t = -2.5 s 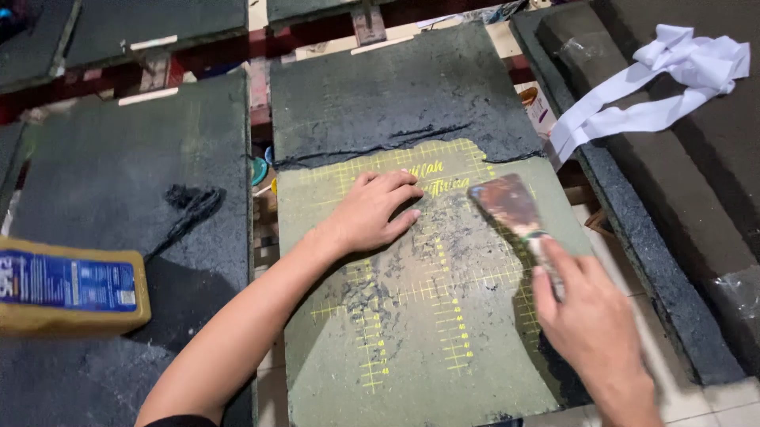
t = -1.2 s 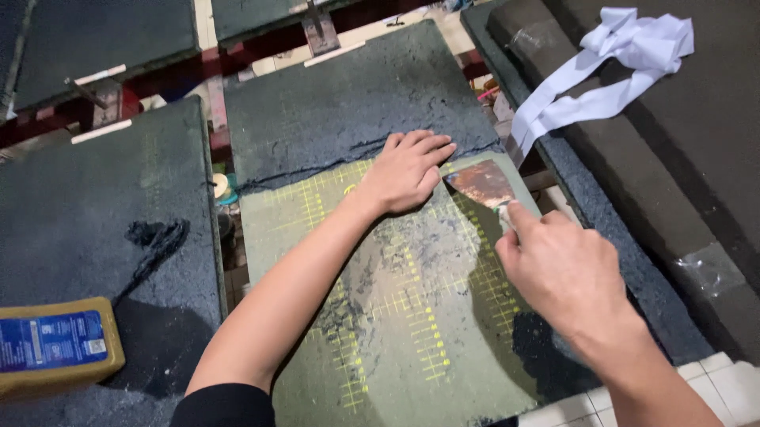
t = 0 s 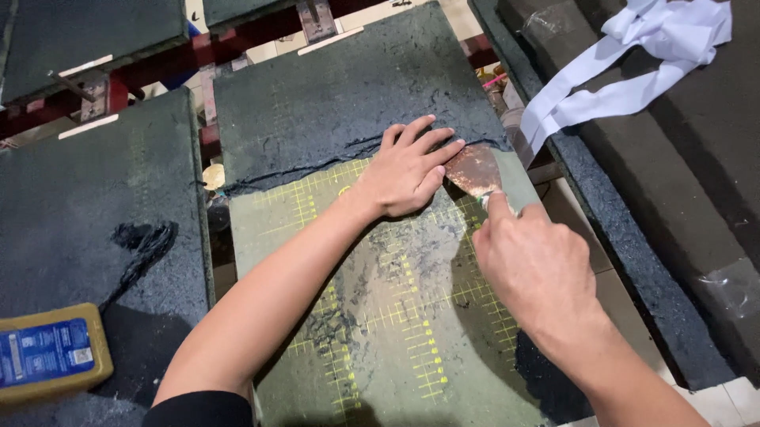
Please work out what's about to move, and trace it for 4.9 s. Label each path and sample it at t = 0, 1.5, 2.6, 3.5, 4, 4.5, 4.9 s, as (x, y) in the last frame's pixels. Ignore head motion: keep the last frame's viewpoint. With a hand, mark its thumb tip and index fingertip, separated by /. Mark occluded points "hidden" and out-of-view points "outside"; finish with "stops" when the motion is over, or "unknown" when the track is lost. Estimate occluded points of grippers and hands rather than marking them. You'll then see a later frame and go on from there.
rusty metal scraper with pale handle: (487, 193) (534, 189) (525, 171) (486, 188) (468, 183) (388, 210) (371, 199)
left hand: (444, 169)/(461, 140) (481, 161)/(506, 142) (473, 142)/(476, 137) (420, 163)/(434, 131) (365, 179)/(373, 146) (335, 192)/(345, 152) (332, 181)/(343, 145)
right hand: (485, 225)/(499, 196) (551, 224)/(563, 227) (546, 198)/(542, 190) (493, 219)/(504, 237) (481, 208)/(490, 210) (399, 244)/(400, 207) (378, 234)/(386, 202)

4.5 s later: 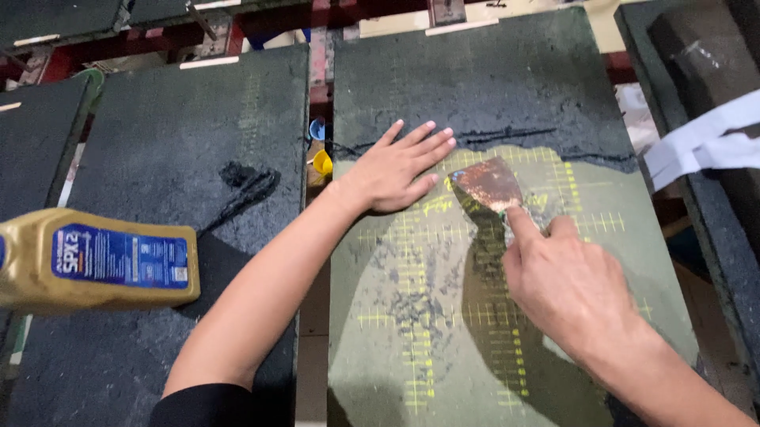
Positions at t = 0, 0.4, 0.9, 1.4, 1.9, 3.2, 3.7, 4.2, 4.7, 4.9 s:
rusty metal scraper with pale handle: (505, 206) (492, 191) (486, 180) (535, 167) (455, 203) (424, 205) (427, 196) (406, 209) (406, 195) (388, 215)
left hand: (439, 176)/(456, 139) (439, 165)/(455, 131) (436, 164)/(454, 131) (426, 158)/(441, 126) (390, 147)/(397, 119) (382, 154)/(395, 135) (384, 153)/(398, 137) (352, 124)/(369, 101) (369, 157)/(380, 134) (364, 145)/(379, 135)
right hand: (513, 243)/(513, 206) (496, 227)/(504, 198) (494, 214)/(503, 195) (565, 230)/(581, 186) (426, 261)/(433, 251) (407, 264)/(414, 262) (417, 247)/(427, 250) (395, 269)/(405, 271) (395, 244)/(403, 245) (375, 274)/(387, 272)

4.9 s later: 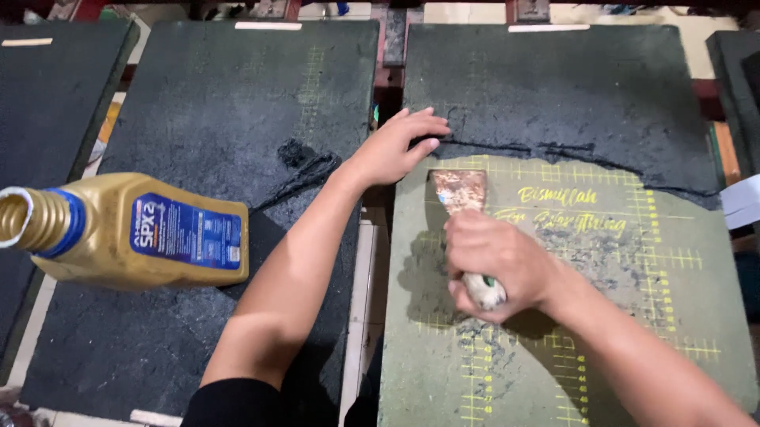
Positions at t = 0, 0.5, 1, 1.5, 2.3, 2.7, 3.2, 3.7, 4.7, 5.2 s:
rusty metal scraper with pale handle: (468, 223) (470, 201) (465, 211) (464, 200) (485, 217) (552, 235) (582, 230) (584, 216) stops
left hand: (435, 142)/(451, 133) (427, 141)/(452, 132) (426, 140)/(450, 130) (427, 140)/(452, 130) (451, 139)/(471, 120) (543, 170)/(551, 133) (560, 149)/(566, 116) (545, 140)/(553, 127) (504, 181)/(530, 164) (505, 182)/(530, 162)
right hand: (448, 283)/(458, 281) (450, 253)/(455, 253) (445, 266)/(453, 264) (438, 254)/(448, 252) (455, 295)/(469, 282) (523, 294)/(513, 275) (557, 277)/(560, 272) (572, 262)/(571, 261) (569, 256)/(562, 253) (557, 255)/(559, 255)

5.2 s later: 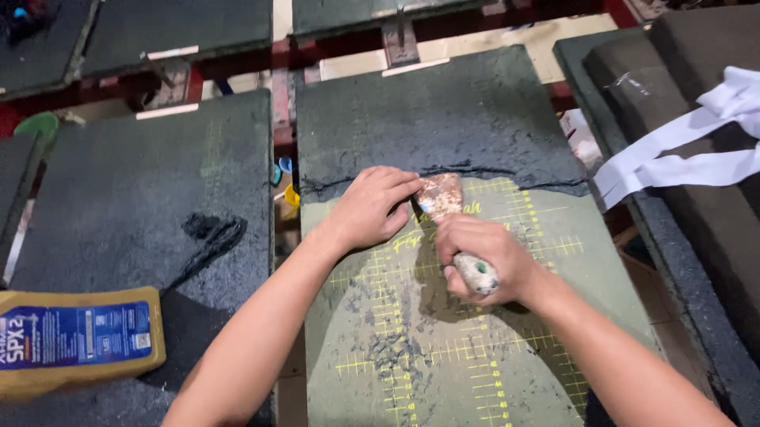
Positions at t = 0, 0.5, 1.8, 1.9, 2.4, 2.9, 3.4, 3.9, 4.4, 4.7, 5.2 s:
rusty metal scraper with pale handle: (454, 225) (458, 229) (440, 247) (432, 243) (442, 215) (433, 210) (410, 222) (403, 215) (411, 222) (411, 210) (464, 234)
left hand: (403, 208)/(422, 185) (402, 207)/(424, 177) (379, 182)/(400, 158) (376, 180)/(401, 162) (379, 199)/(401, 174) (367, 195)/(386, 143) (360, 190)/(381, 143) (349, 184)/(370, 136) (368, 186)/(387, 167) (363, 186)/(389, 164) (368, 186)/(388, 157)
right hand: (440, 269)/(446, 268) (447, 280)/(454, 277) (433, 297)/(434, 298) (427, 293)/(430, 293) (442, 251)/(443, 249) (424, 237)/(425, 236) (403, 265)/(406, 261) (386, 241)/(389, 241) (397, 262)/(402, 258) (398, 232)/(406, 234) (460, 272)/(463, 269)

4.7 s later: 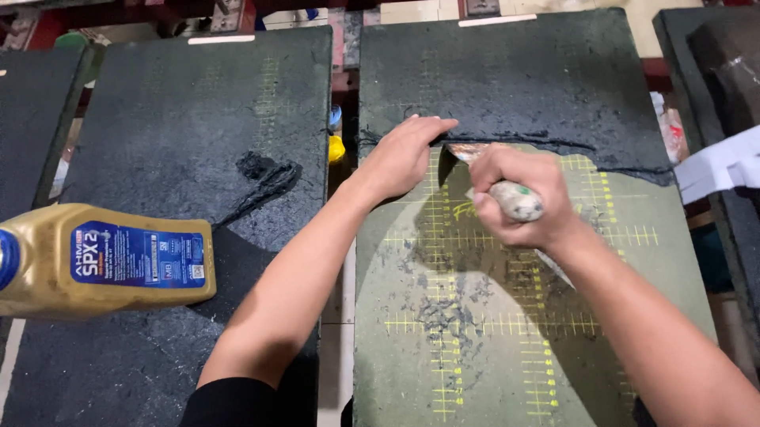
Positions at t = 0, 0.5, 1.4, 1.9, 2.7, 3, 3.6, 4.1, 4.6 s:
rusty metal scraper with pale handle: (489, 176) (552, 208) (735, 274) (755, 252) outside (739, 240) outside (735, 238) (749, 254)
left hand: (424, 145)/(455, 124) (432, 145)/(458, 116) (681, 189)/(666, 123) (637, 184)/(666, 169) (605, 191)/(627, 170) (603, 189)/(624, 169) (600, 188)/(624, 164) (602, 194)/(633, 172) (604, 184)/(623, 161)
right hand: (472, 198)/(476, 200) (541, 247)/(541, 244) (697, 331)/(719, 309) outside/(743, 296) outside/(744, 285) outside/(735, 274) outside (755, 280)/(733, 274) outside/(742, 305)

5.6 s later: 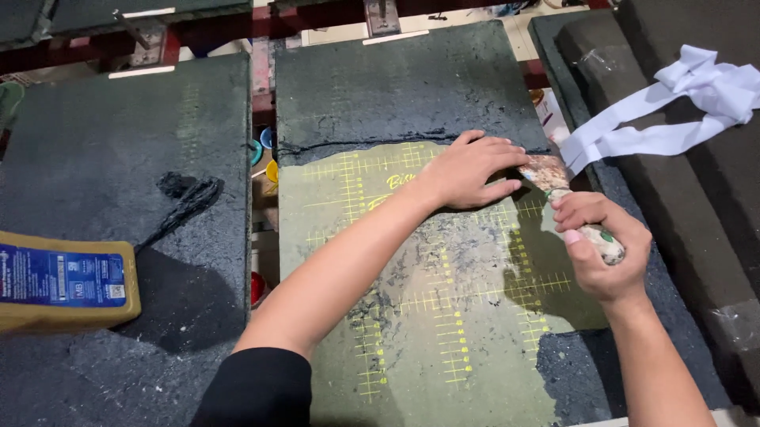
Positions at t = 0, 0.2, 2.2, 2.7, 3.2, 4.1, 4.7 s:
rusty metal scraper with pale handle: (563, 199) (561, 199) (548, 189) (556, 196) (543, 203) (536, 148) (570, 241)
left hand: (519, 184)/(529, 161) (521, 179)/(528, 162) (520, 174)/(534, 165) (524, 174)/(543, 160) (517, 185)/(532, 162) (443, 207)/(454, 171) (472, 174)/(483, 149)

